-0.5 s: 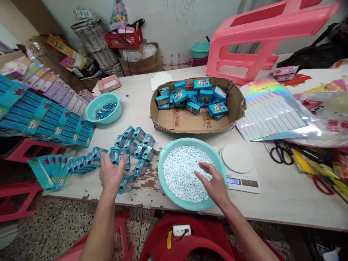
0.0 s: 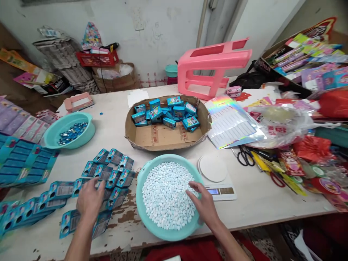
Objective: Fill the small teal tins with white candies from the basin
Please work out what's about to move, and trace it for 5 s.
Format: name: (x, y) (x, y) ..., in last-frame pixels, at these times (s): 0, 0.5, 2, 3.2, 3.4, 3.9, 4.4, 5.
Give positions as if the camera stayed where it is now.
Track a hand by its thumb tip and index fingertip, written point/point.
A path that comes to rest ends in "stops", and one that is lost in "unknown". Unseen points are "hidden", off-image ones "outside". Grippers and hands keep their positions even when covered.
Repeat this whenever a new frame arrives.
small teal tin: (96, 192) (103, 191) stops
small teal tin: (191, 123) hidden (200, 195) (186, 192) (184, 193) (181, 190) (196, 197) (188, 190)
handful of white candies: hidden hidden (172, 184) (178, 186) (179, 187) (177, 185) hidden hidden
right hand: (189, 190)/(189, 184) (221, 189)/(220, 183) (199, 195)/(202, 188) (184, 200)/(187, 191) (183, 200)/(186, 191) (182, 196)/(183, 187) (198, 204)/(203, 193) (189, 196)/(192, 188)

